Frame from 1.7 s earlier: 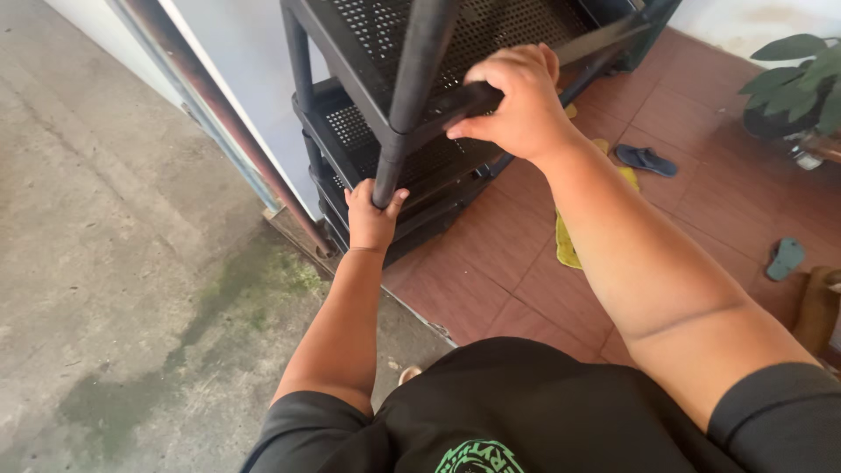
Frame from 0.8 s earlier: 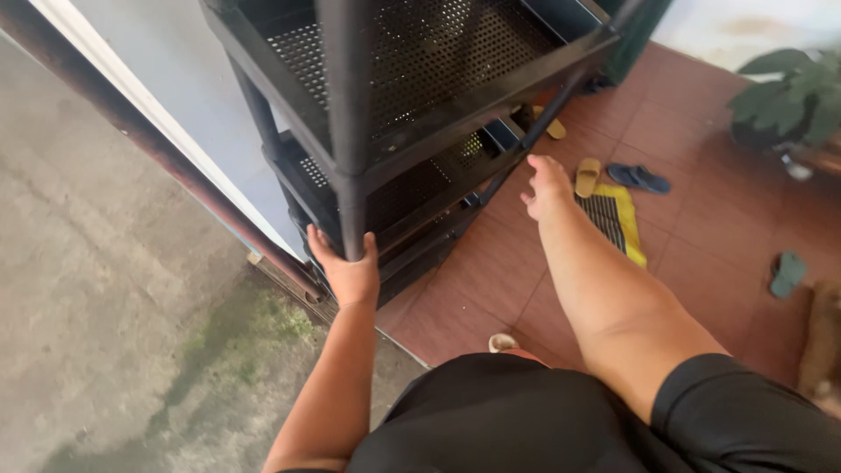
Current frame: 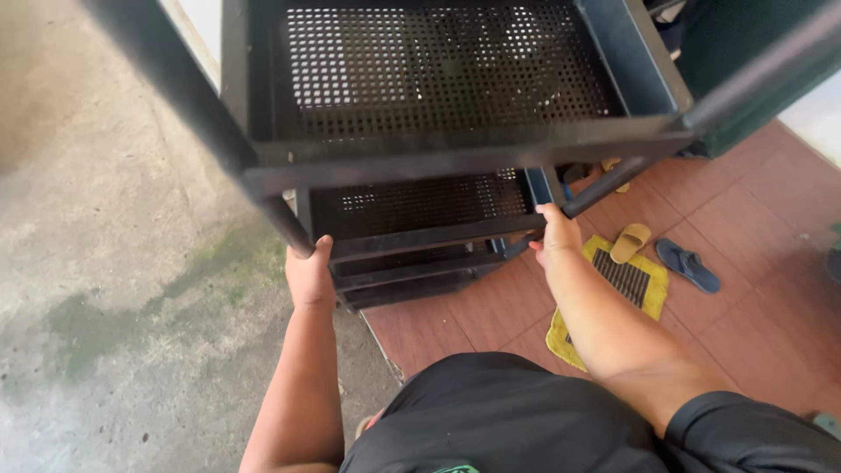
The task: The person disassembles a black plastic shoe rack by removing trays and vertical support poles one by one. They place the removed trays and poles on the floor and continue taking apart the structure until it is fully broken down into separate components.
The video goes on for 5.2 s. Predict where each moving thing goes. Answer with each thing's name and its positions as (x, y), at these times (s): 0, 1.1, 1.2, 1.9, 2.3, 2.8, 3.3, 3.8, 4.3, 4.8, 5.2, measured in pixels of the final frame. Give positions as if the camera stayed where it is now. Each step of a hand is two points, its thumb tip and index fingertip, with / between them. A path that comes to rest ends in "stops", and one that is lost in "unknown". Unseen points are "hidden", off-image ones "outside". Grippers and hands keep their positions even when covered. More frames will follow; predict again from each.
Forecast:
black plastic shoe rack: (427, 204) (460, 205) (469, 208) (458, 243) stops
black tray with open corner sockets: (447, 66) (516, 82) (511, 83) (545, 157) stops
black plastic pole: (164, 79) outside outside (310, 55) stops
black plastic pole: (769, 59) (768, 159) (772, 147) outside stops
black plastic pole: hidden hidden (698, 50) hidden hidden hidden hidden hidden (792, 82) stops
left hand: (326, 240)/(313, 233) (367, 174)/(359, 174) (368, 181)/(351, 181) (649, 217)/(666, 182) outside outside outside (749, 48)/(736, 34) outside outside outside
right hand: (541, 205)/(549, 205) (562, 257)/(575, 257) (563, 256)/(578, 253) (639, 261)/(652, 241) (831, 133)/outside (794, 176)/(823, 137) (788, 166)/(837, 147) outside (405, 94)/(390, 34) outside outside

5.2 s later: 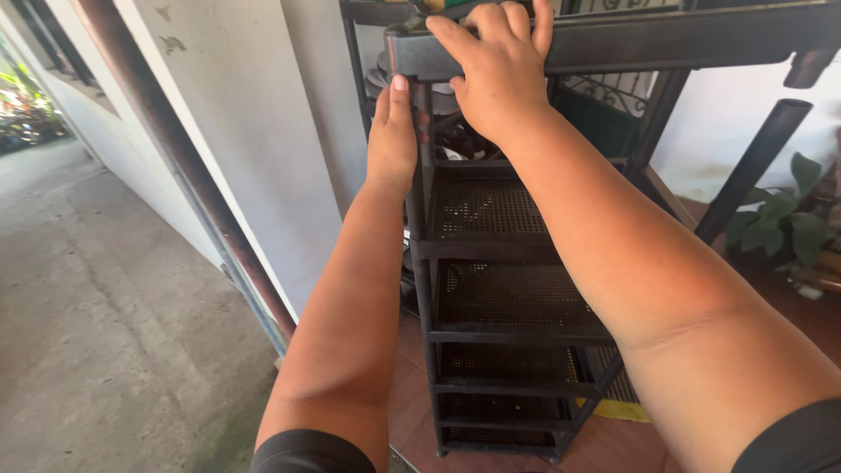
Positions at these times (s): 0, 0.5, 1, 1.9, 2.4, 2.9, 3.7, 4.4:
black tray with capped corners: (611, 37) (610, 27) (610, 27) outside (725, 44) outside outside outside
left hand: (397, 78)/(413, 87) (388, 92)/(411, 87) (425, 52)/(435, 45) outside (489, 32)/(516, 31) (509, 45)/(552, 32) outside outside
right hand: (455, 74)/(432, 24) (493, 86)/(486, 74) (482, 74)/(457, 86) (555, 50)/outside unknown

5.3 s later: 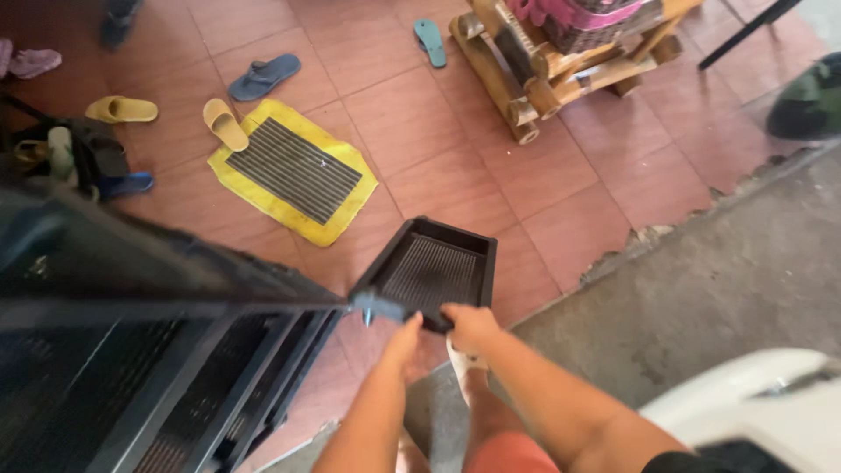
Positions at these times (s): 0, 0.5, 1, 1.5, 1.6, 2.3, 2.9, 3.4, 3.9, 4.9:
black tray with capped corners: (431, 272) (409, 258) (410, 261) (394, 272) stops
left hand: (421, 314)/(426, 329) (420, 322)/(416, 322) (410, 327)/(410, 325) (403, 336)/(404, 333) (403, 332)/(405, 327) outside/(52, 439) unknown
right hand: (451, 335)/(442, 310) (440, 323)/(430, 306) (440, 322)/(434, 315) (431, 322)/(430, 316) (421, 324)/(419, 319) (148, 452)/(131, 455) unknown

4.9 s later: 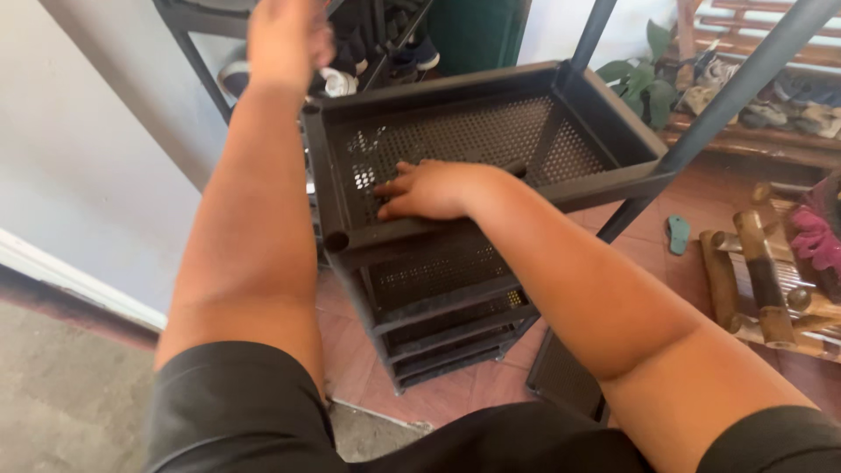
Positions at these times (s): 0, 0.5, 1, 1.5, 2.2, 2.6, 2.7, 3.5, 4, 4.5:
black plastic pole: (296, 46) (460, 155) (438, 168) stops
black plastic pole: (742, 81) (742, 81) (711, 60) (716, 65) (570, 70) (510, 95) (496, 101) (400, 141) stops
black plastic pole: (594, 33) (594, 33) (594, 33) (594, 33) (594, 33) (594, 33) (594, 33) outside (475, 62) (435, 126)
left hand: outside/(324, 22) (491, 134)/(473, 117) (621, 183)/(599, 170) (618, 182)/(594, 170) (497, 104)/(489, 108) (524, 108)/(511, 104) (554, 132)/(528, 124) (578, 156)/(554, 135) (563, 95)/(544, 104) (335, 138)/(325, 141)
right hand: (382, 217)/(376, 189) (586, 114)/(606, 88) (663, 62)/(661, 77) (655, 59)/(660, 69) (581, 56)/(554, 106) (541, 36)/(570, 18) (545, 23)/(585, 4) outside/(560, 3) (482, 85)/(489, 85) (521, 115)/(517, 88)

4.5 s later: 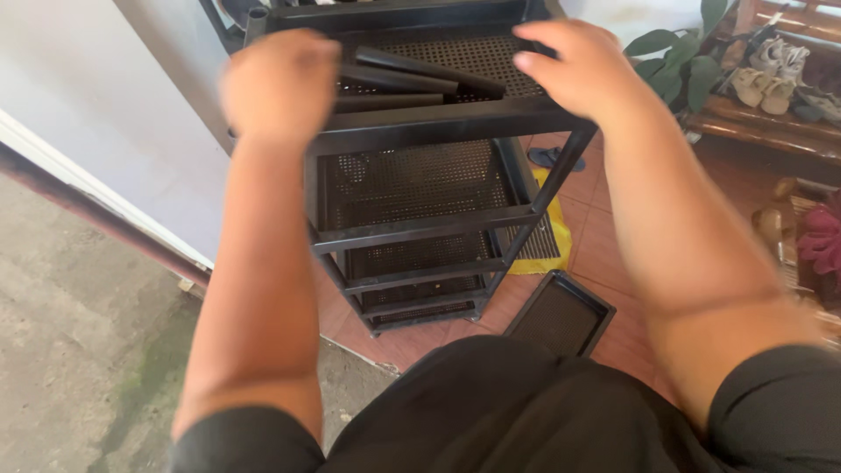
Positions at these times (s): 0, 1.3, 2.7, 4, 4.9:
black tray with open corner sockets: (420, 72) (420, 72) (420, 72) outside (425, 9)
left hand: (316, 53)/(308, 55) (310, 107)/(296, 87) (492, 8)/(470, 1) (212, 9)/outside (466, 1)/(470, 4)
right hand: (523, 59)/(525, 28) (478, 96)/(541, 46) outside outside outside

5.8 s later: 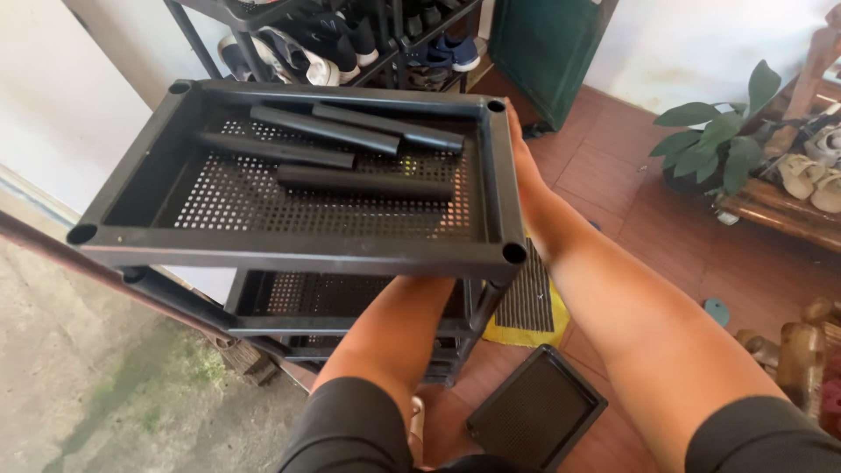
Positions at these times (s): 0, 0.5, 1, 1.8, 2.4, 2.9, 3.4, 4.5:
black tray with open corner sockets: (315, 177) (327, 190) (334, 180) (186, 172) hidden outside outside outside
left hand: (466, 190)/(453, 182) (466, 199)/(449, 187) (426, 228)/(422, 213) (182, 171)/(230, 142) (618, 185)/(647, 184) (758, 388)/(782, 398) (689, 465)/(687, 471) outside
right hand: (490, 126)/(489, 109) (488, 144)/(503, 98) (501, 130)/(515, 93) (476, 127)/(450, 121) outside outside outside outside

